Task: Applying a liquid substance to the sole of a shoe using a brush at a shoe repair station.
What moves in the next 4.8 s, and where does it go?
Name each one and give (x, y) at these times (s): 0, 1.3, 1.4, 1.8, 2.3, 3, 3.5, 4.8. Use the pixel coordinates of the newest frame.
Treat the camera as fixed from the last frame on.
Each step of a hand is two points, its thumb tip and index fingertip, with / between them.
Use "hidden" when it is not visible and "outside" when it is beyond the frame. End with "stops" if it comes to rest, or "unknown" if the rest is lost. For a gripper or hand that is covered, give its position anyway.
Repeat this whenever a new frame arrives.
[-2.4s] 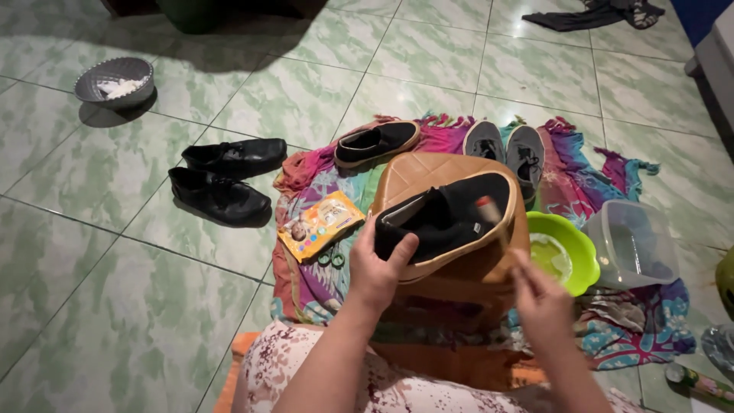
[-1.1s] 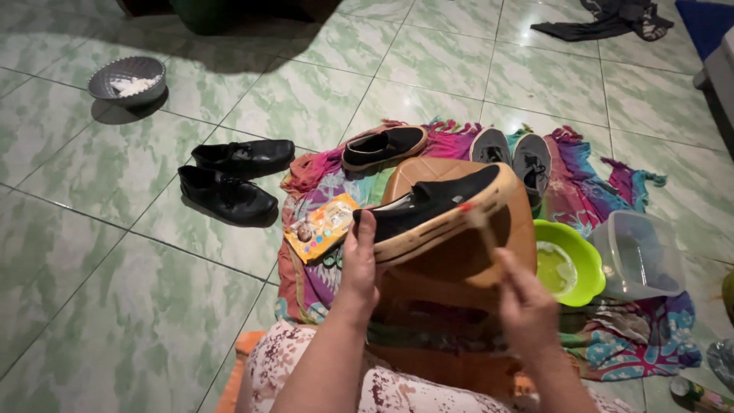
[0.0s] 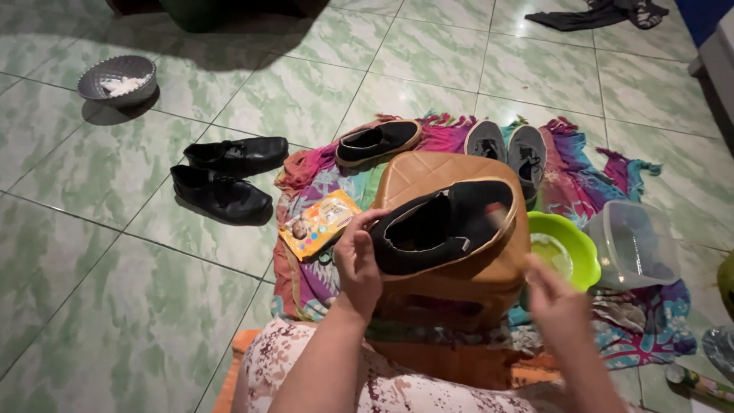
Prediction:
black slip-on shoe with tan sole: (442, 227) (441, 229) (444, 228) (452, 234) (460, 238) (467, 248) (469, 254) (463, 234)
toothbrush with red-tipped bristles: (510, 237) (468, 256) (477, 254) (469, 240) (509, 247) (495, 247) (488, 262) (505, 243)
left hand: (360, 233)/(388, 215) (360, 229)/(384, 216) (362, 231)/(388, 217) (390, 260)/(399, 229) (436, 297)/(417, 239) (446, 311)/(398, 237) (453, 327)/(407, 254) (444, 284)/(387, 194)
right hand: (531, 282)/(525, 258) (490, 299)/(485, 271) (500, 299)/(494, 265) (486, 284)/(483, 259) (536, 274)/(536, 238) (548, 306)/(523, 259) (557, 315)/(523, 271) (560, 293)/(524, 251)

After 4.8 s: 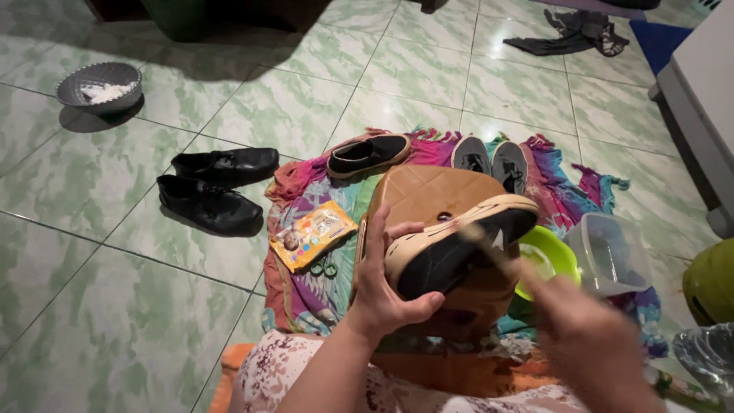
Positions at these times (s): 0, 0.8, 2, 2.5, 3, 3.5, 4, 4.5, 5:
black slip-on shoe with tan sole: (456, 243) (436, 230) (432, 225) (430, 224) (430, 222) (423, 214) (423, 211) (420, 209) (430, 224)
toothbrush with red-tipped bristles: (493, 252) (513, 204) (499, 239) (510, 216) (496, 232) (507, 222) (505, 216) (491, 218) (481, 235)
left hand: (439, 291)/(385, 205) (390, 250)/(356, 205) (400, 268)/(375, 206) (401, 267)/(368, 207) (398, 246)/(358, 209) (388, 234)/(347, 222) (394, 227)/(361, 207) (380, 229)/(356, 214) (389, 234)/(356, 216)
right hand: (544, 299)/(511, 259) (535, 251)/(526, 219) (528, 277)/(515, 255) (528, 255)/(521, 230) (517, 288)/(512, 250) (523, 269)/(525, 246) (519, 257)/(518, 236) (509, 270)/(506, 240) (505, 285)/(498, 249)

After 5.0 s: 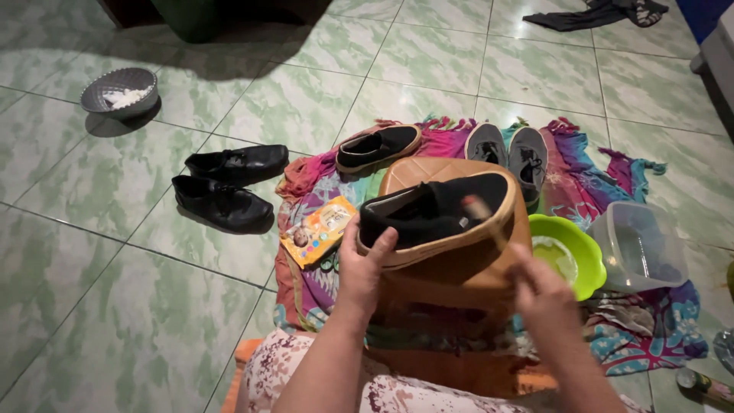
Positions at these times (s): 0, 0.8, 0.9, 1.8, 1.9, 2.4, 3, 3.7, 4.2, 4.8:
black slip-on shoe with tan sole: (436, 218) (436, 218) (436, 219) (447, 225) (452, 227) (469, 232) (466, 241) (473, 248) (462, 237) (442, 222)
toothbrush with red-tipped bristles: (493, 228) (530, 234) (545, 220) (496, 255) (465, 293) (455, 286) (514, 204) (523, 210) (546, 195) (478, 233)
left hand: (391, 230)/(361, 211) (409, 257)/(371, 204) (409, 260)/(373, 202) (431, 273)/(394, 208) (440, 287)/(407, 209) (442, 293)/(432, 226) (437, 292)/(436, 229) (426, 298)/(443, 242) (426, 289)/(430, 228) (411, 271)/(385, 208)
right hand: (519, 281)/(512, 243) (540, 277)/(543, 253) (558, 270)/(560, 244) (542, 286)/(528, 254) (530, 304)/(513, 275) (545, 286)/(498, 257) (561, 220)/(558, 232) (556, 225)/(550, 231) (573, 248)/(564, 219) (502, 283)/(498, 248)

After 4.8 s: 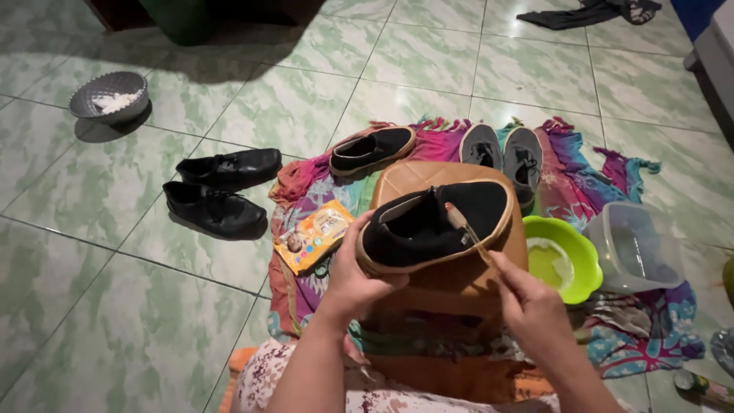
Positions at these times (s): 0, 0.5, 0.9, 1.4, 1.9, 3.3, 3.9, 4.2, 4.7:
black slip-on shoe with tan sole: (436, 227) (434, 225) (435, 230) (432, 223) (411, 207) (410, 213) (424, 223) (428, 230) (434, 234)
toothbrush with red-tipped bristles: (473, 236) (482, 232) (503, 207) (522, 215) (488, 223) (458, 234) (445, 246) (519, 236) (479, 270)
left hand: (404, 277)/(378, 213) (405, 281)/(376, 210) (410, 290)/(383, 212) (400, 262)/(364, 205) (355, 230)/(323, 227) (352, 233)/(320, 223) (382, 247)/(346, 213) (398, 268)/(365, 212) (393, 283)/(374, 218)
right hand: (498, 286)/(493, 251) (511, 278)/(502, 256) (523, 250)/(518, 224) (540, 257)/(537, 236) (512, 273)/(507, 238) (483, 288)/(479, 250) (478, 295)/(474, 258) (546, 280)/(537, 256) (515, 324)/(502, 289)

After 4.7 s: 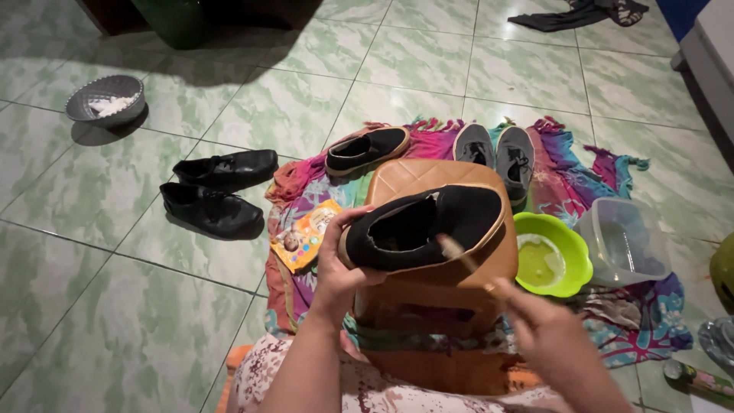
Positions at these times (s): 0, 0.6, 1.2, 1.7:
toothbrush with red-tipped bristles: (469, 264) (485, 260) (506, 223) (499, 226)
left hand: (384, 276)/(366, 214) (388, 280)/(372, 219) (386, 279)/(372, 218) (399, 288)/(387, 231)
right hand: (504, 315)/(491, 282) (523, 299)/(511, 280) (520, 268)/(521, 240) (518, 280)/(515, 245)

